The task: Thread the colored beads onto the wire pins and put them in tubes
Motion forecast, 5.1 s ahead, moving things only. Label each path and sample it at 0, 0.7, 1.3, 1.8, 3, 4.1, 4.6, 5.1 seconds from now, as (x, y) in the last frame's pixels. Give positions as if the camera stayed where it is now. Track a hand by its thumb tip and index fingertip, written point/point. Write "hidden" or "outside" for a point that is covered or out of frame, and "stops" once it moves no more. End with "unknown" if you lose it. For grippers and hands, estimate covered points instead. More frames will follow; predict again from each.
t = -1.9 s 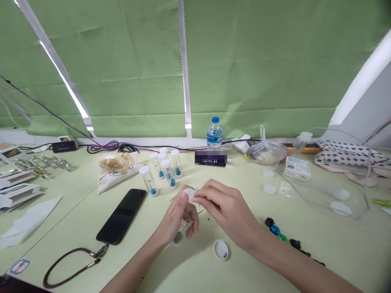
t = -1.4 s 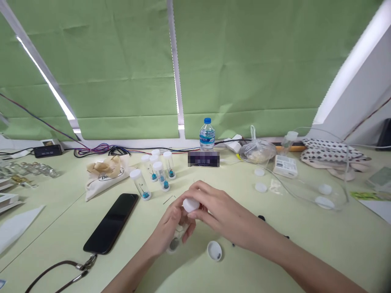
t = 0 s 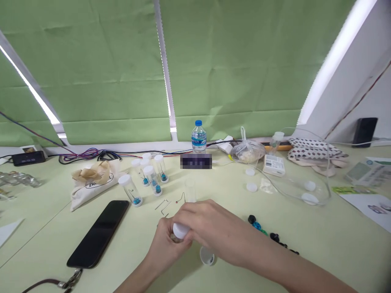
clear tube with white cap: (179, 234) (175, 232) (90, 149) (117, 176) (126, 179) stops
left hand: (195, 235)/(178, 242) (193, 230)/(175, 240) (56, 130)/(81, 139) (112, 166)/(116, 167) (116, 158)/(117, 160) (153, 148)/(150, 146) (152, 154)/(151, 153) (144, 146)/(143, 141)
right hand: (201, 231)/(182, 240) (184, 230)/(165, 234) (213, 193)/(199, 170) (217, 201)/(203, 190) (227, 204)/(211, 195) (248, 188)/(230, 177) (253, 194)/(235, 178) (256, 192)/(239, 176)

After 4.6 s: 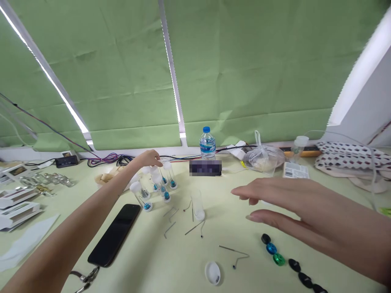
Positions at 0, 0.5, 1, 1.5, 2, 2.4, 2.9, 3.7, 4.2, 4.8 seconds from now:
bent wire pin with blue tip: (238, 254) (238, 254) (238, 254) (238, 254) (238, 254) (238, 254) (231, 250) (222, 235) stops
left hand: (162, 161)/(161, 160) (152, 155)/(151, 150) (161, 178)/(156, 169) (150, 180)/(144, 173) (176, 219)/(177, 219) (185, 224)/(186, 225) (177, 220)/(178, 224) (188, 238)/(185, 245) (188, 239)/(184, 246) (183, 230)/(182, 238)
right hand: (257, 219)/(238, 198) (261, 216)/(244, 194) (257, 224)/(241, 199) (258, 224)/(239, 198) (251, 229)/(232, 202) (243, 224)/(229, 202) (240, 252)/(238, 259) (263, 201)/(263, 198) (257, 207)/(254, 204) (234, 234)/(224, 234)

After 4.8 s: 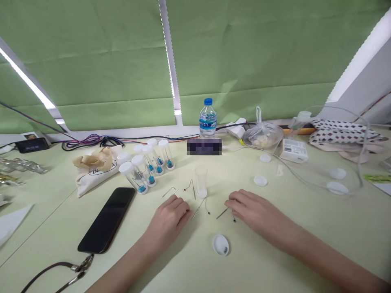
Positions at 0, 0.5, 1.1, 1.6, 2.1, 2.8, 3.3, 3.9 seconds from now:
bent wire pin with blue tip: (227, 211) (230, 218) (233, 219) stops
empty white plastic cap: (337, 188) (337, 188) (324, 175) (317, 168) (247, 194) (231, 202) (226, 205) (225, 206)
left hand: (188, 209)/(187, 217) (173, 198)/(176, 201) (189, 213)/(187, 220) (189, 214)/(187, 222) (189, 214)/(188, 222) (170, 194)/(172, 201) (171, 195)/(175, 197) (179, 186)/(180, 190)
right hand: (241, 209)/(230, 209) (240, 214)/(232, 219) (321, 177)/(324, 172) (308, 170)/(306, 166) (248, 196)/(245, 198) (244, 194)/(235, 198) (240, 208)/(226, 204) (244, 206)/(229, 204)

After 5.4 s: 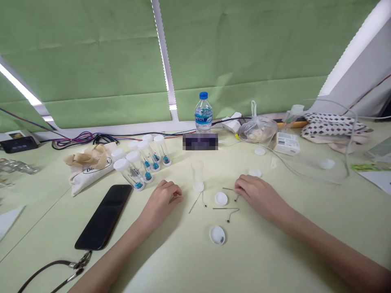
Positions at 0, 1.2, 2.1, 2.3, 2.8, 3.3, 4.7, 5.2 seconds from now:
bent wire pin with blue tip: (229, 210) (229, 210) (229, 210) (229, 210) (229, 210) (229, 210) (242, 206) (242, 213)
bent wire pin with red tip: (233, 192) (239, 187) stops
bent wire pin with dark tip: (198, 199) (198, 199) (198, 199) (198, 198) (190, 200) hidden (187, 201) (187, 201)
black bead: (262, 200) (262, 200) (262, 200) (262, 200) (262, 200) (240, 222) (231, 225) (231, 225)
left hand: (180, 196)/(181, 200) (191, 203)/(192, 204) (202, 222)/(206, 208) (203, 235)/(213, 206) (195, 231)/(203, 213) (207, 235)/(206, 218) (169, 190)/(169, 194) (172, 193)/(172, 194)
right hand: (239, 185)/(241, 195) (248, 180)/(243, 187) (274, 161)/(272, 166) (283, 162)/(283, 161) (258, 195)/(264, 198) (245, 222)/(240, 227) (252, 202)/(252, 209) unknown

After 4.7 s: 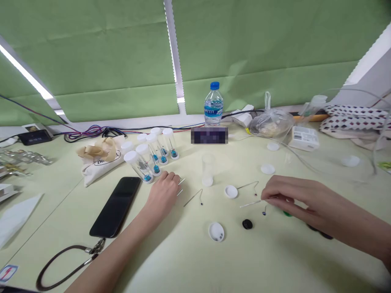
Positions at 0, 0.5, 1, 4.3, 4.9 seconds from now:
bent wire pin with blue tip: (257, 203) (257, 210) (257, 218) stops

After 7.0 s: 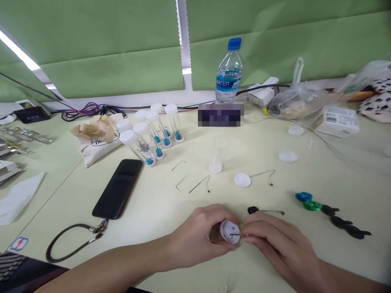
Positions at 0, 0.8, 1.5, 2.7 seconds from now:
left hand: (238, 251)/(241, 233) (238, 249)/(240, 232) (235, 244)/(234, 227) (237, 223)/(237, 201)
right hand: (250, 233)/(245, 240) (252, 233)/(245, 241) (255, 237)/(240, 238) (303, 231)/(300, 233)

